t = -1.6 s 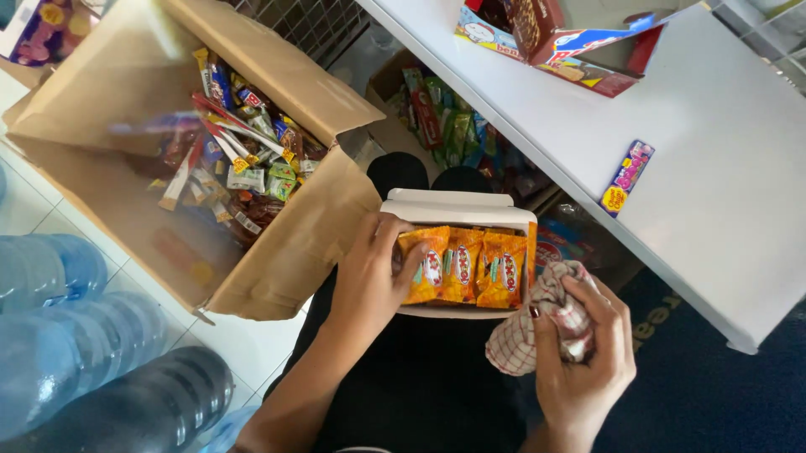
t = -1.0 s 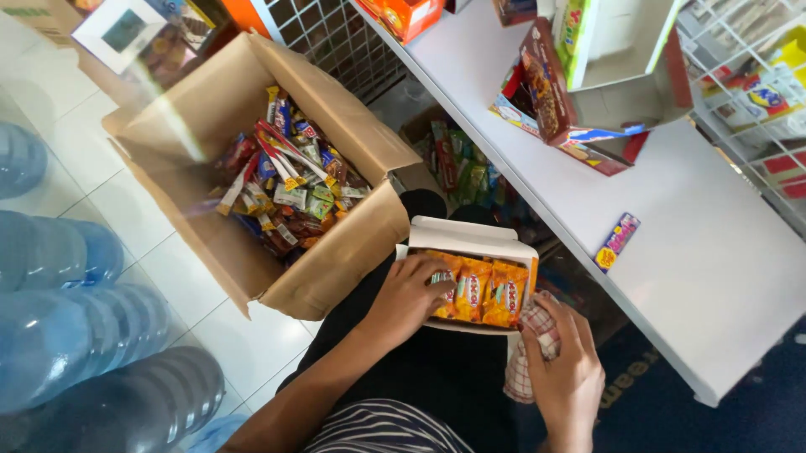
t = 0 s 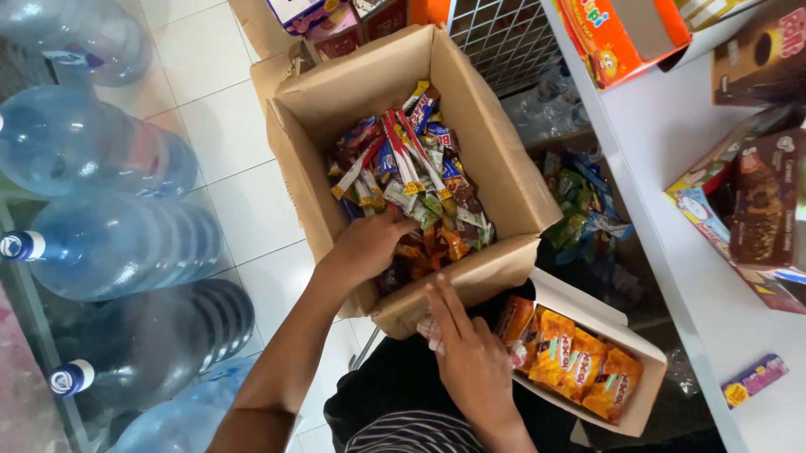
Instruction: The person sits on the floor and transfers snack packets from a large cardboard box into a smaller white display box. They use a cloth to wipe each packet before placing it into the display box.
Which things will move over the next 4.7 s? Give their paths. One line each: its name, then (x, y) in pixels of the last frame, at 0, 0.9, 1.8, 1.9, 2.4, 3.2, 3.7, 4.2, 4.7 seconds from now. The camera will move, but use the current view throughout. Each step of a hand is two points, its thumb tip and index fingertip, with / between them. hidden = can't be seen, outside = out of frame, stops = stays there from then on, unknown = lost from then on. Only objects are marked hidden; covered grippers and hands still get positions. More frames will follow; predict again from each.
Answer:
checkered cloth: (435, 333) (479, 342) (671, 439) (677, 444) (683, 436) outside (706, 442) (716, 449) outside
orange snack packet: hidden hidden (561, 367) (573, 369) (569, 353) (642, 386) (592, 375) (595, 376) (591, 356)
left hand: (387, 242)/(415, 226) (443, 243)/(448, 237) (580, 408)/(557, 401) (592, 412)/(569, 409) (590, 395)/(573, 398) (645, 403)/(645, 364) (641, 411)/(645, 376) (641, 409)/(645, 379) (629, 390)/(653, 356)
right hand: (442, 355)/(432, 281) (475, 364)/(475, 304) (656, 434)/(706, 414) (674, 429)/(729, 417) (653, 433)/(717, 417) (696, 450)/(752, 442) (685, 432)/(732, 417) (691, 440)/(745, 427) outside

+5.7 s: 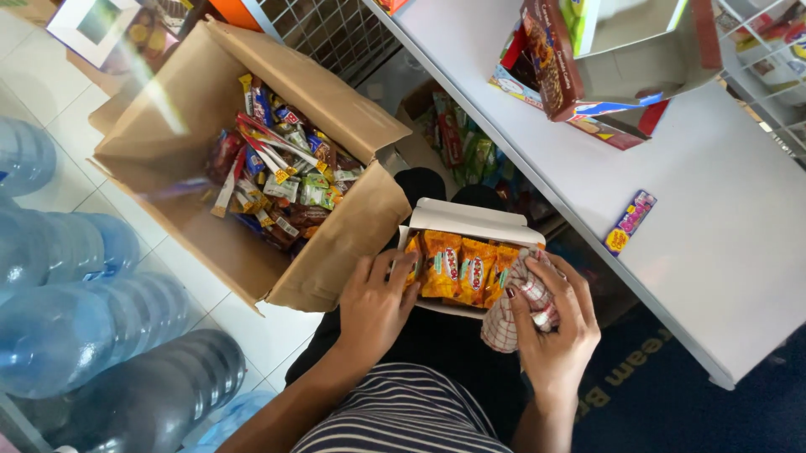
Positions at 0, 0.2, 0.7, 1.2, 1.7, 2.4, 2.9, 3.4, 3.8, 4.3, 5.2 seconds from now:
checkered cloth: (519, 305) (514, 307) (485, 301) (406, 267) (393, 265) (436, 284) (488, 300) (516, 324) (528, 326) (513, 327) (448, 310)
white and orange display box: (469, 262) (468, 261) (448, 263) (431, 238) (409, 231) (424, 240) (438, 259) (457, 273) (460, 270) (451, 267) (445, 263)
orange snack packet: hidden hidden hidden hidden hidden hidden (305, 190) (337, 228) (399, 260) (420, 294) (465, 259)
left hand: (416, 285)/(411, 253) (416, 285)/(411, 259) (342, 259)/(338, 236) (324, 195)/(328, 186) (344, 186)/(344, 185) (345, 189)/(336, 187) (304, 189)/(292, 188) (305, 247)/(294, 254) (367, 278)/(363, 280) (389, 292)/(388, 279) (426, 309)/(427, 312)
right hand: (518, 291)/(536, 261) (512, 292)/(529, 262) (484, 283)/(491, 254) (406, 258)/(398, 223) (389, 254)/(383, 221) (432, 268)/(437, 231) (486, 275)/(503, 242) (504, 303)/(530, 271) (511, 314)/(517, 275) (500, 315)/(506, 277) (415, 345)/(447, 287)

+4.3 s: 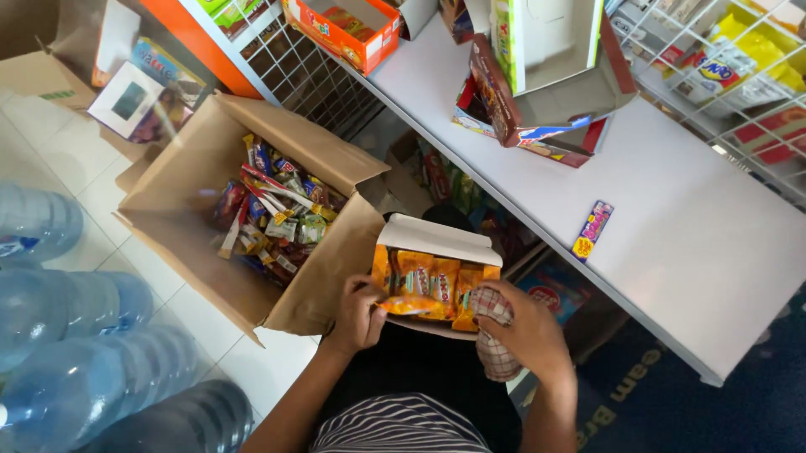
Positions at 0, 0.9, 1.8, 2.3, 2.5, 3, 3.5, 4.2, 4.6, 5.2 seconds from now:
checkered cloth: (494, 330) (419, 300) (491, 263) (465, 270) (447, 281) (478, 297) (463, 268) (449, 280) (489, 280) (440, 298)
white and orange display box: (436, 277) (427, 263) stops
orange snack packet: (409, 305) (440, 262) (449, 274) (433, 260) (430, 255) (454, 272) (428, 270) (424, 260) (435, 280) (440, 259)
left hand: (380, 303)/(379, 291) (407, 308)/(408, 311) (430, 291)/(419, 303) (412, 283)/(405, 295) (402, 274)/(396, 288) (408, 267)/(407, 265) (405, 280)/(426, 268) (414, 269)/(435, 257) (405, 275)/(439, 266) (404, 268)/(431, 257)
right hand: (481, 319)/(486, 284) (392, 333)/(416, 279) (477, 273)/(485, 241) (453, 278)/(451, 248) (440, 292)/(436, 260) (470, 280)/(484, 255) (453, 272)/(457, 244) (436, 288)/(452, 252) (497, 272)/(495, 239) (422, 306)/(421, 282)

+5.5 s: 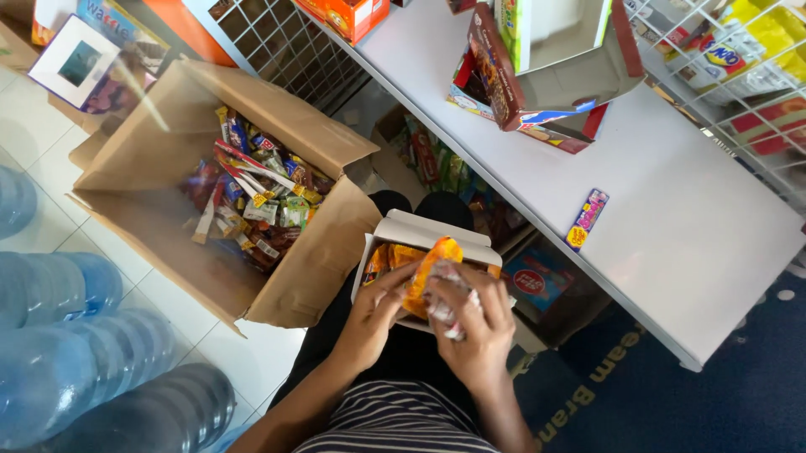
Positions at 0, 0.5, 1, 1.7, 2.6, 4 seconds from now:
checkered cloth: (451, 302) (465, 291) (460, 289) (455, 309) (553, 322) (499, 298)
orange snack packet: (431, 274) (430, 279) (433, 277) (423, 264) (447, 292) (432, 286)
left hand: (408, 292)/(425, 269) (413, 286)/(426, 255) (433, 308)/(438, 256) (413, 281)/(405, 253) (451, 297)/(450, 262) (194, 232)/(175, 215)
right hand: (437, 306)/(439, 278) (454, 297)/(459, 271) (448, 298)/(453, 268) (444, 311)/(444, 283) (560, 301)/(575, 287) (513, 277)/(539, 267)

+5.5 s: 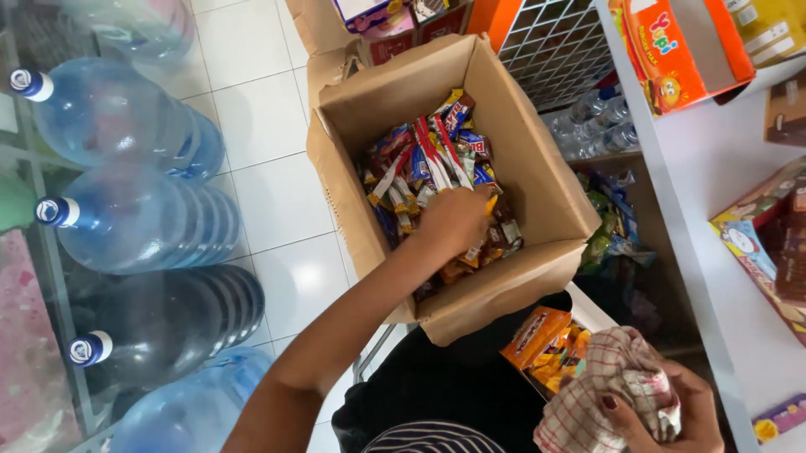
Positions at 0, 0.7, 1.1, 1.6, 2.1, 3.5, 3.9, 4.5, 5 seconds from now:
checkered cloth: (609, 390) (666, 450) outside outside outside outside outside outside outside
orange snack packet: (489, 205) (618, 408) (656, 437) (638, 410) outside outside outside outside (676, 427)
left hand: (477, 220)/(479, 199) (593, 428)/(577, 421) outside/(610, 451) (607, 428)/(596, 424) (624, 435)/(608, 427) outside outside outside/(750, 451) (662, 452)/(671, 399)
right hand: (613, 396)/(652, 365) (668, 441)/(711, 424) outside outside outside outside outside outside outside

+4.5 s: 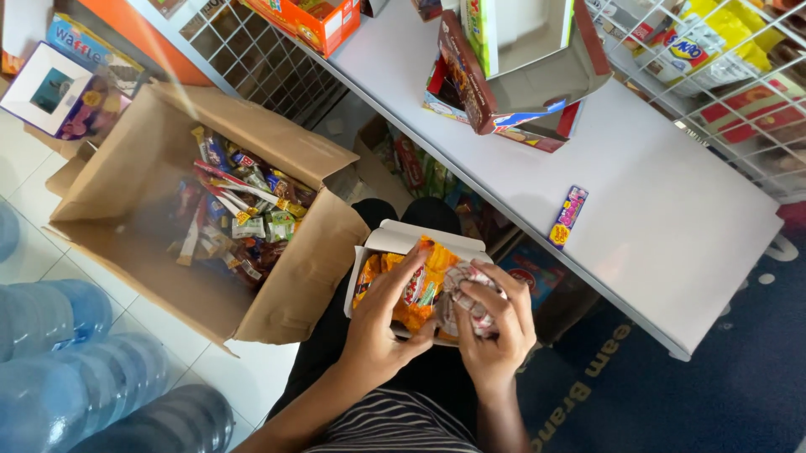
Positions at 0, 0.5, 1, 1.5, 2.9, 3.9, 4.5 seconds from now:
checkered cloth: (469, 299) (434, 329) (425, 328) (423, 327) (453, 340) (523, 332) (474, 307)
orange snack packet: (423, 283) (415, 268) (418, 280) (423, 275) (426, 299) (437, 298) (410, 300)
left hand: (434, 324)/(418, 252) (409, 295)/(407, 252) (410, 302)/(413, 256) (403, 316)/(398, 252) (405, 298)/(413, 276) (436, 305)/(432, 265) (404, 312)/(408, 286)
right hand: (454, 301)/(468, 286) (427, 327)/(430, 302) (418, 331)/(420, 309) (414, 321)/(410, 305) (450, 322)/(458, 297) (519, 312)/(529, 289) (464, 286)/(464, 264)

